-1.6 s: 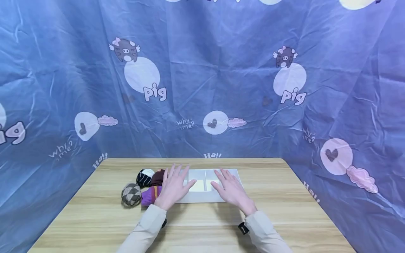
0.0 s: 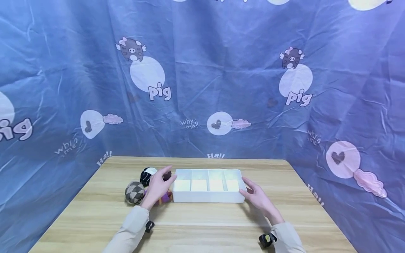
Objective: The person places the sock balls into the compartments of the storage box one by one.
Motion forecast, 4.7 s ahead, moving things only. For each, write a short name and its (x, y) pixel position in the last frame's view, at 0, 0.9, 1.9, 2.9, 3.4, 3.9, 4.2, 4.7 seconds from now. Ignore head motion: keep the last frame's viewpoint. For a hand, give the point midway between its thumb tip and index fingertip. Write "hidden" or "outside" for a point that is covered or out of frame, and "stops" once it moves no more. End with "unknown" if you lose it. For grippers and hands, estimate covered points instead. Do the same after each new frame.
gray-brown argyle sock ball: (135, 193) (135, 193) (135, 193) (134, 192) (136, 183) (144, 178) (153, 176) (164, 176)
left hand: (177, 172) (154, 174) (139, 184) (139, 185) (140, 176) (146, 172) (156, 169) (169, 169)

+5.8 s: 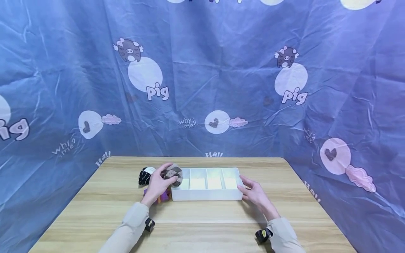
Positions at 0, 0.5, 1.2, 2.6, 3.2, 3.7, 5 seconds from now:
gray-brown argyle sock ball: (173, 176) (178, 175) (181, 178) stops
left hand: (178, 171) (183, 172) (187, 174) (187, 177) (176, 178) (170, 180) (163, 192)

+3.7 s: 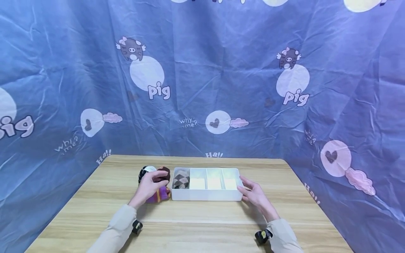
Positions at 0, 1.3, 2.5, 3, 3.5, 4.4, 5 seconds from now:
purple sock ball with orange stripe: (158, 194) (156, 192) (155, 191) (157, 186) (162, 181) (175, 174) (188, 175)
left hand: (170, 179) (163, 191) (162, 189) (162, 184) (167, 177) (180, 170) (193, 171)

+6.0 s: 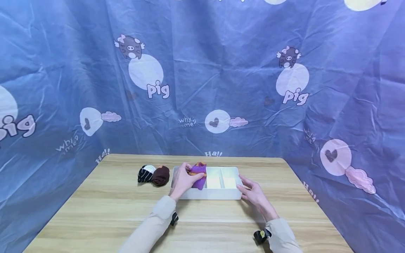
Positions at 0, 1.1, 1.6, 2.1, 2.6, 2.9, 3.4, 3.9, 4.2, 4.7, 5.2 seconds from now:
left hand: (201, 174) (200, 175) (201, 178) (201, 175) (189, 174) (182, 175) (167, 170) (152, 167) stops

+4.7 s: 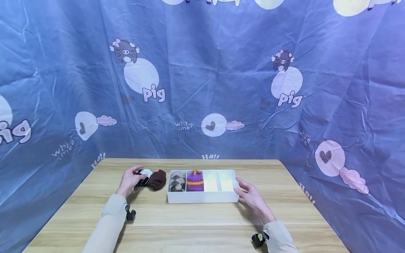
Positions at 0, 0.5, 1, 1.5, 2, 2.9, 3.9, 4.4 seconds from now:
black-and-white striped sock ball: (144, 178) (144, 178) (143, 179) (142, 174) (149, 170) (171, 171) (193, 173) (203, 175)
left hand: (147, 172) (147, 172) (149, 173) (144, 167) (152, 163) (176, 165) (198, 166) (207, 168)

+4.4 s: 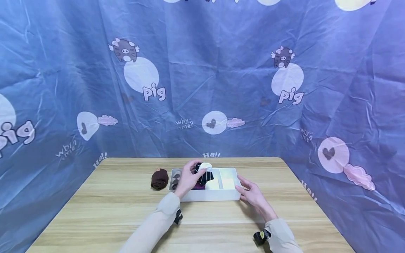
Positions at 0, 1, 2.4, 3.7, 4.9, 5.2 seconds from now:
black-and-white striped sock ball: (204, 174) (214, 179) stops
left hand: (208, 166) (220, 174) (214, 173) (177, 174) (162, 173) (165, 173)

